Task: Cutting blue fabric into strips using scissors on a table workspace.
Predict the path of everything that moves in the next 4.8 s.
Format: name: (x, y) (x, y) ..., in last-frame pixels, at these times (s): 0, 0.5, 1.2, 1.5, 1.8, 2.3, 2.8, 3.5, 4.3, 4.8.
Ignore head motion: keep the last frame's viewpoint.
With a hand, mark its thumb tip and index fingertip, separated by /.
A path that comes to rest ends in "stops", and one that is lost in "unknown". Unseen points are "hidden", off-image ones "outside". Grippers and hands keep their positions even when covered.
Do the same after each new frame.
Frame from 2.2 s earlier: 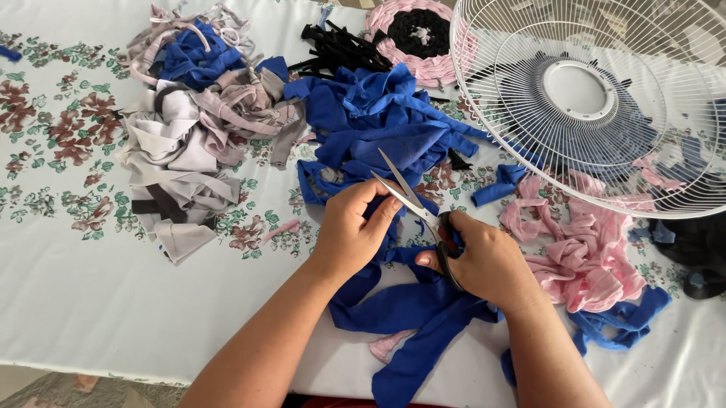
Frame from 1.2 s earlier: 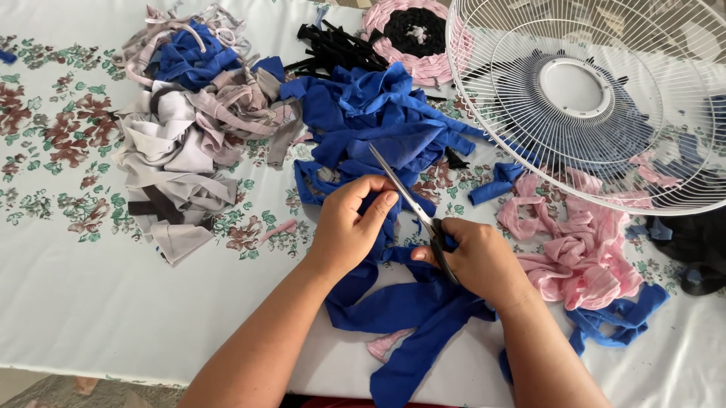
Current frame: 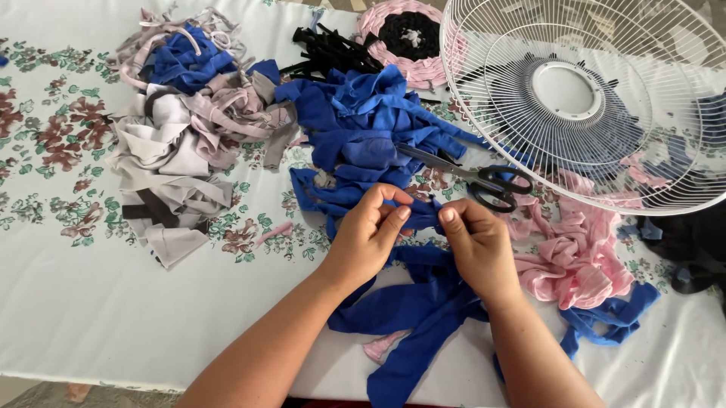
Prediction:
long blue fabric strip: (422, 215) (423, 214) (415, 212) (438, 213) (434, 233) (435, 234) (434, 232) (418, 231) (416, 227) (424, 233)
left hand: (404, 211)/(408, 202) (406, 213)/(416, 217) (397, 207)/(408, 206) (405, 225)/(415, 215) (432, 228)/(433, 226) (421, 220)/(420, 213) (427, 228)/(426, 213) (446, 249)/(439, 200) (422, 220)/(419, 214) (420, 224)/(416, 217)
right hand: (445, 210)/(435, 223) (444, 211)/(439, 224) (452, 227)/(445, 184) (452, 222)/(456, 177) (439, 224)/(445, 180) (443, 229)/(452, 208) (432, 230)/(444, 215) (434, 233)/(434, 234) (434, 227)/(429, 228) (434, 226)/(433, 222)

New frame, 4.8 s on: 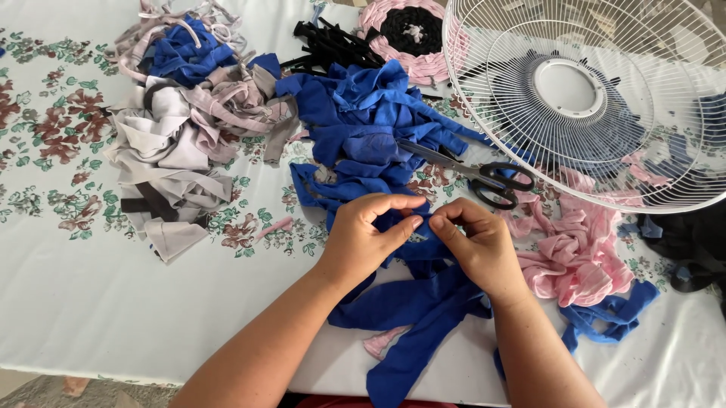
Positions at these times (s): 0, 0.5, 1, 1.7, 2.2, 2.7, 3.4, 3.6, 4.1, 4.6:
black-handled scissors: (468, 172) (468, 172) (468, 172) (462, 186) (434, 200) (421, 206) (421, 206) (434, 188) (444, 178) (439, 184)
long blue fabric strip: (423, 229) (425, 238) (424, 221) (397, 218) (386, 214) (385, 219) (387, 214) (392, 207) (405, 211) (403, 215)
left hand: (419, 220)/(416, 212) (423, 224)/(422, 216) (409, 210)/(408, 201) (379, 183)/(386, 181) (371, 183)/(377, 178) (382, 188)/(381, 190) (381, 188)/(381, 187) (379, 187)/(383, 179) (400, 204)/(395, 188) (396, 194)/(397, 186)
right hand: (433, 222)/(433, 218) (431, 216)/(442, 214) (459, 203)/(455, 187) (471, 212)/(486, 195) (422, 252)/(455, 198) (414, 250)/(446, 209) (419, 242)/(449, 213) (429, 226)/(464, 196) (454, 199)/(468, 184) (439, 215)/(472, 189)

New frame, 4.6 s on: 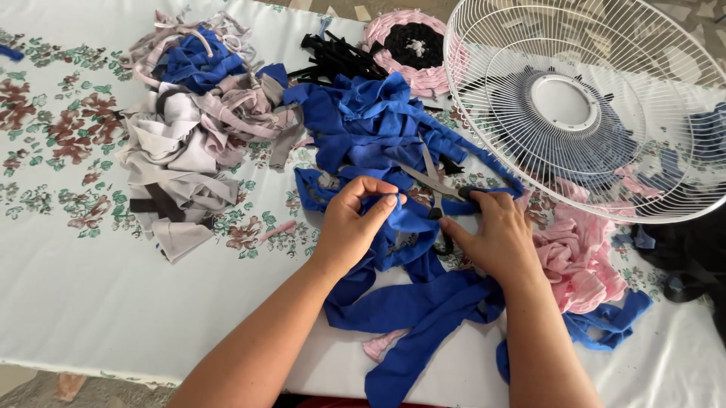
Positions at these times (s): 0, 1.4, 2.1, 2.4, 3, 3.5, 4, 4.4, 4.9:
black-handled scissors: (440, 192) (414, 213) (415, 216) (427, 207) (457, 185) stops
long blue fabric strip: (406, 219) (384, 224) (387, 221) (391, 217) (415, 225) (414, 222) (420, 221) (427, 223) (411, 216)
left hand: (400, 199)/(401, 190) (385, 191)/(385, 187) (383, 193)/(384, 191) (387, 193)/(388, 186) (410, 213)/(408, 199) (404, 207)/(404, 188) (421, 227)/(414, 198) (415, 222)/(399, 203) (388, 237)/(396, 176)
right hand: (440, 221)/(471, 196) (406, 268)/(436, 219) (410, 261)/(438, 231) (425, 241)/(450, 217) (406, 250)/(416, 205) (427, 237)/(426, 233) (430, 243)/(436, 233) (441, 215)/(436, 214) (421, 218)/(422, 220)

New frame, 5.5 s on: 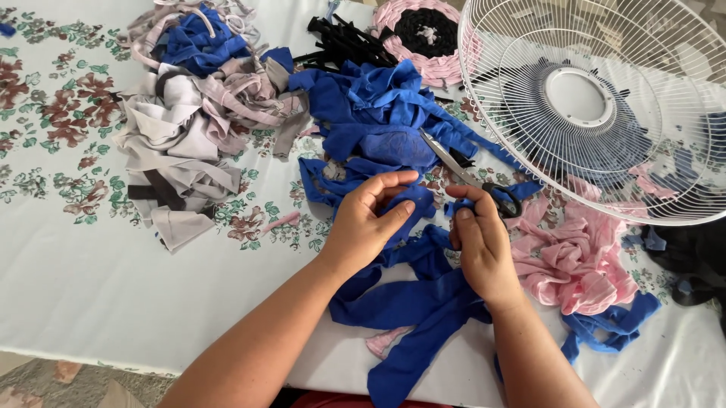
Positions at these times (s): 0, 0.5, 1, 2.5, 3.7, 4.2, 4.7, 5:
long blue fabric strip: (415, 207) (425, 219) (423, 224) (423, 225) (423, 214) (423, 219) (417, 222) (436, 233)
left hand: (416, 205)/(419, 173) (425, 221)/(423, 194) (424, 220)/(414, 195) (421, 223)/(413, 199) (424, 225)/(407, 205) (424, 222)/(410, 218) (414, 221)/(392, 215) (425, 219)/(414, 244)
right hand: (466, 211)/(447, 192) (429, 220)/(444, 219) (433, 219)/(442, 215) (427, 225)/(433, 222) (434, 227)/(440, 220) (436, 216)/(429, 218) (421, 231)/(430, 229) (442, 219)/(441, 217)

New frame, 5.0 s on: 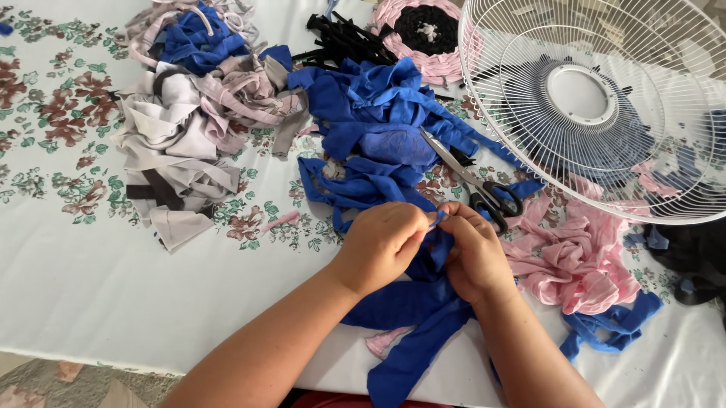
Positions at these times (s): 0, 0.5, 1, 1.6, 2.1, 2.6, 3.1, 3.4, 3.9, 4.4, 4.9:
long blue fabric strip: (436, 230) (424, 227) (431, 226) (428, 215) (422, 223) (451, 217) (440, 229) (457, 237) (465, 232) (404, 200) (422, 190)
left hand: (425, 217)/(413, 242) (422, 217)/(414, 204) (426, 218)/(410, 226) (429, 224)/(424, 222) (426, 220)/(430, 207) (445, 236)/(441, 210) (439, 233)/(443, 219) (440, 251)/(442, 268) (439, 250)/(433, 268) (315, 154)/(333, 159) (190, 126)/(205, 120)
right hand: (442, 216)/(440, 214) (426, 225)/(433, 223) (440, 215)/(442, 213) (435, 213)/(440, 209) (434, 218)/(442, 211) (531, 197)/(521, 196) (447, 218)/(451, 219) (493, 209)/(483, 211) (539, 203)/(521, 206) (432, 253)/(435, 225) outside/(666, 166)

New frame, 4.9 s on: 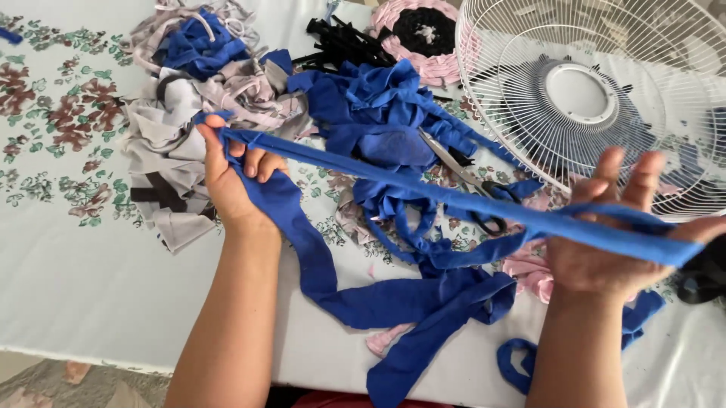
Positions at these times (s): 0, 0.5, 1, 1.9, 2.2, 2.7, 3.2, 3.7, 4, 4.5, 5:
long blue fabric strip: (420, 189) (346, 235) (397, 294) (470, 205) (467, 186) (412, 237) (411, 227) (423, 240) (404, 220) (419, 246) (421, 240)
left hand: (197, 131)/(211, 125) (217, 127)/(230, 121) (224, 123)/(240, 125) (368, 214)/(377, 218) (295, 173)/(305, 180) (383, 242)/(391, 250) (393, 231)/(399, 240) (398, 226)/(402, 231) (393, 211)/(414, 204) (413, 273)/(417, 268) (403, 253)/(421, 257)
right hand: outside/(660, 163) (434, 236)/(434, 207) (714, 218)/outside (642, 220)/(637, 230) (694, 232)/(669, 224) (448, 225)/(441, 228) (441, 221)/(433, 218) (499, 213)/(510, 187) (415, 244)/(411, 194) (431, 222)/(416, 221) (448, 222)/(415, 257)

